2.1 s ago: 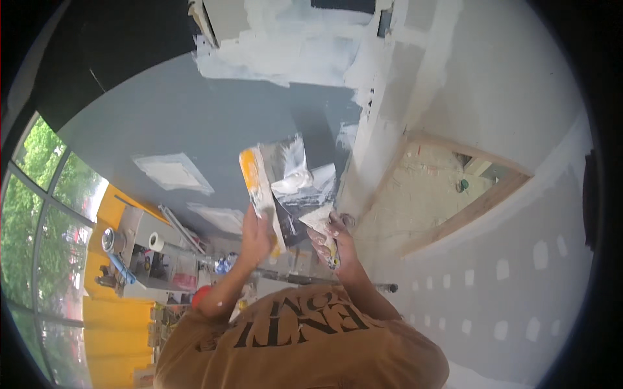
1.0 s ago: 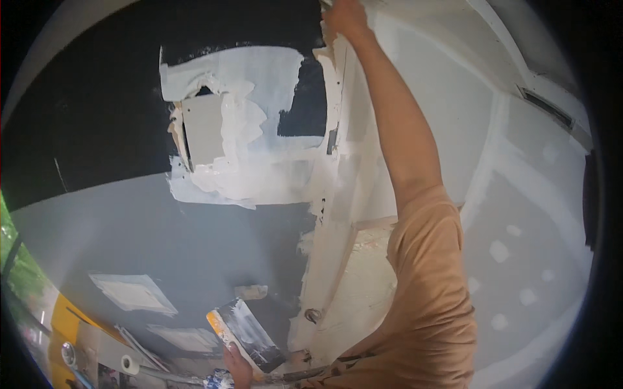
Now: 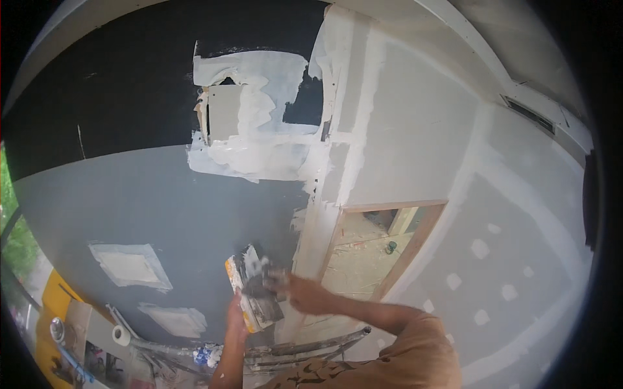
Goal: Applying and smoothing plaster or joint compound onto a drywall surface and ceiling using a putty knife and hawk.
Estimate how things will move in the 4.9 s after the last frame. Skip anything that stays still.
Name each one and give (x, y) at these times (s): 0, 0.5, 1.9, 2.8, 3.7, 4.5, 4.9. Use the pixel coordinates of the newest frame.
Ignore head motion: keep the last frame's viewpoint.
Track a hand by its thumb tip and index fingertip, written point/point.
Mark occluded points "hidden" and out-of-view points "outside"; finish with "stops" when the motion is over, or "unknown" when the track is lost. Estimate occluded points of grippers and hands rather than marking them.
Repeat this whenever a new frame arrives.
wide skimming blade with yellow grip: (253, 290) (204, 282) (226, 313) (236, 317) (207, 290) (241, 267) (256, 243)
metal putty knife: (265, 285) (312, 283) outside (286, 73) (266, 271) (273, 309) (277, 284)
left hand: (237, 287)/(249, 283) (195, 291)/(193, 282) (214, 315)/(215, 310) (223, 319)/(225, 311) (189, 292)/(198, 284) (231, 293)/(225, 274) (238, 262)/(232, 249)
right hand: (297, 292)/(271, 275) (321, 295)/(309, 277) (292, 15)/outside (292, 96)/(288, 65) (287, 291)/(263, 277) (284, 314)/(270, 305) (294, 294)/(281, 281)

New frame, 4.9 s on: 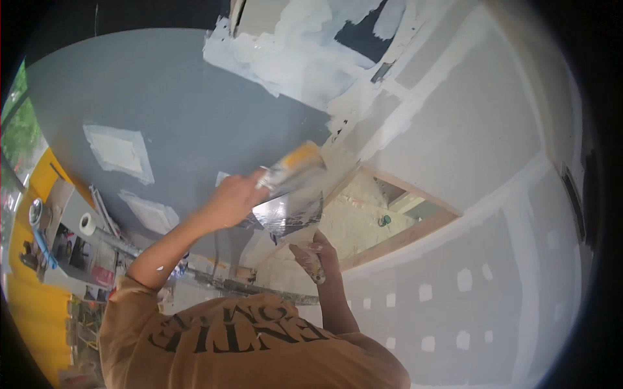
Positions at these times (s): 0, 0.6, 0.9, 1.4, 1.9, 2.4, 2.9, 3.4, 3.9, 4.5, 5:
wide skimming blade with yellow grip: (290, 173) (239, 206) (237, 213) (244, 223) (249, 235) (245, 251) (214, 245) (209, 251) (223, 222) (221, 196) (243, 163)
metal putty knife: (295, 225) outside outside outside (422, 9) (393, 50) outside outside (372, 65) (297, 218) (278, 222)
left hand: (263, 187)/(260, 170) (228, 201)/(224, 196) (227, 209)/(226, 205) (235, 218)/(236, 213) (241, 229)/(242, 227) (237, 248)/(235, 242) (206, 239)/(205, 239) (201, 243)/(200, 243) (211, 212)/(210, 211) (212, 185)/(228, 190) (225, 173)/(225, 160)
right hand: (309, 242)/(300, 223) outside outside (441, 1)/outside (416, 31)/outside (388, 76)/(395, 40) outside outside (361, 94)/(369, 62) (300, 244)/(294, 222) (294, 238)/(282, 223)

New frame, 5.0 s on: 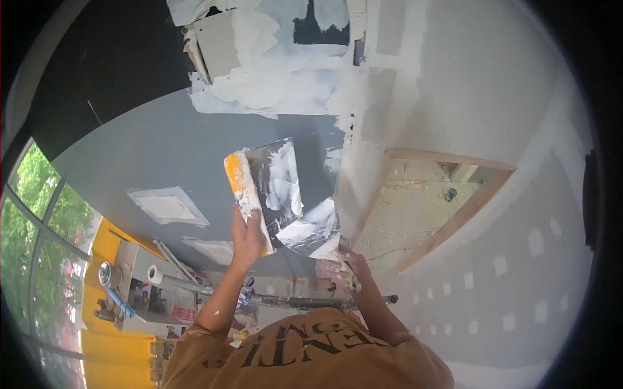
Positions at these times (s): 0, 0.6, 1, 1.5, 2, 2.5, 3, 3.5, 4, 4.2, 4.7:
wide skimming blade with yellow grip: (266, 193) (282, 230) (275, 239) (277, 236) (273, 241) (248, 212) (275, 181) (284, 214) (276, 231) stops
metal putty knife: (319, 238) (357, 11) (324, 8) (334, 66) (294, 242) (320, 229) (321, 200) outside outside hidden hidden
left hand: (250, 209)/(248, 194) (265, 231)/(268, 226) (261, 242)/(263, 240) (261, 236)/(263, 232) (258, 238)/(268, 234) (230, 220)/(233, 214) (262, 201)/(262, 193) (271, 216)/(272, 212) (262, 235)/(264, 233) stops
right hand: (338, 251)/(325, 237) (362, 48)/(355, 9) (326, 34)/(320, 6) (338, 95)/(331, 67) (318, 258)/(295, 241) (337, 240)/(330, 225) (337, 211)/(323, 201) outside outside outside outside

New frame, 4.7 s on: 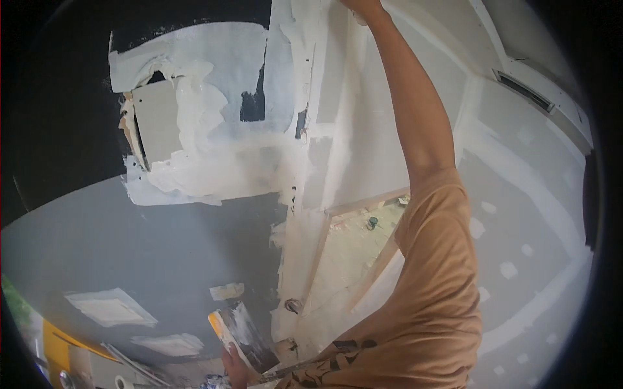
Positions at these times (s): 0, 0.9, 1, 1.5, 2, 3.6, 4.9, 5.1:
wide skimming blade with yellow grip: (242, 337) (259, 315) (255, 303) (217, 270) (252, 277) (257, 308) (203, 253) (204, 248)
metal putty knife: hidden (326, 99) (307, 144) (332, 276) (315, 255) outside (327, 253) (300, 283)
left hand: (230, 344)/(227, 340) (242, 319)/(243, 314) (241, 305)/(246, 299) (204, 282)/(208, 273) (242, 290)/(234, 277) (249, 312)/(244, 305) (192, 267)/(187, 253) (194, 267)/(185, 252)
right hand: outside (336, 129)/(329, 97) (329, 185)/(321, 157) (341, 295)/(328, 275) (334, 263)/(319, 246) (337, 16)/outside (339, 273)/(327, 256) (324, 289)/(309, 281)

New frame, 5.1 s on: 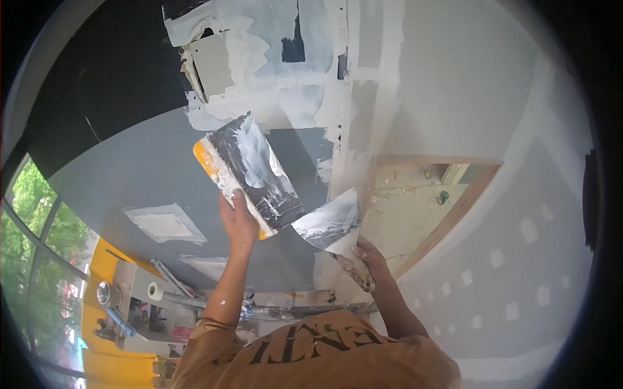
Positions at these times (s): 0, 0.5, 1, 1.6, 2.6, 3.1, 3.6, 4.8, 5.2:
wide skimming blade with yellow grip: (248, 175) (277, 193) (276, 218) (282, 220) (292, 229) (285, 240) (287, 217) (280, 216) (268, 245)
metal putty knife: (336, 231) (335, 176) outside (335, 2) (327, 66) (330, 23) (297, 165) (322, 182) (331, 85)
left hand: (233, 190)/(232, 177) (265, 209)/(261, 195) (268, 224)/(267, 216) (273, 225)/(271, 219) (282, 235)/(281, 228) (275, 246)/(273, 240) (271, 220)/(279, 221) (267, 221)/(265, 216) (258, 248)/(257, 244)
right hand: (356, 244)/(346, 232) (352, 198)/(340, 186) (317, 0)/outside (346, 21)/outside (335, 87)/(330, 66) (336, 42)/(329, 22) (326, 186)/(310, 168) (334, 197)/(324, 186) (334, 108)/(333, 85)

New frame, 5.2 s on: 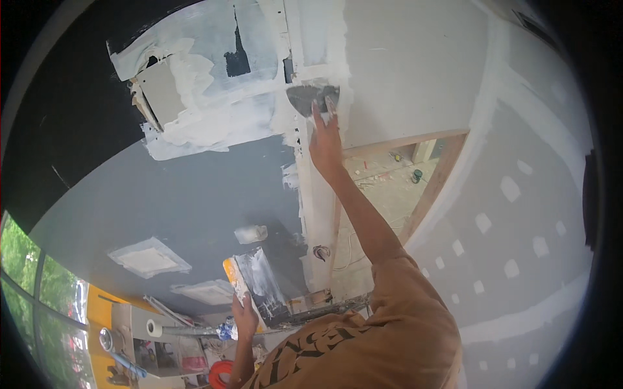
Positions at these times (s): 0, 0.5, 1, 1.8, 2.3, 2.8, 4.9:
wide skimming blade with yellow grip: (256, 289) (250, 299) (250, 300) (240, 321) (218, 350) (231, 333) (221, 313)
metal putty knife: (314, 100) (318, 107) (316, 111) (247, 325) (186, 77) (183, 29) (200, 233)
left hand: (245, 294)/(244, 287) (239, 305)/(237, 299) (241, 305)/(241, 298) (225, 327)/(233, 319) (205, 361)/(211, 350) (218, 343)/(222, 333) (208, 323)/(217, 312)
right hand: (319, 129)/(316, 101) (326, 137)/(320, 109) (324, 138)/(319, 112) (269, 322)/(248, 321) (235, 89)/(190, 80) (223, 31)/(189, 31) (229, 240)/(210, 236)

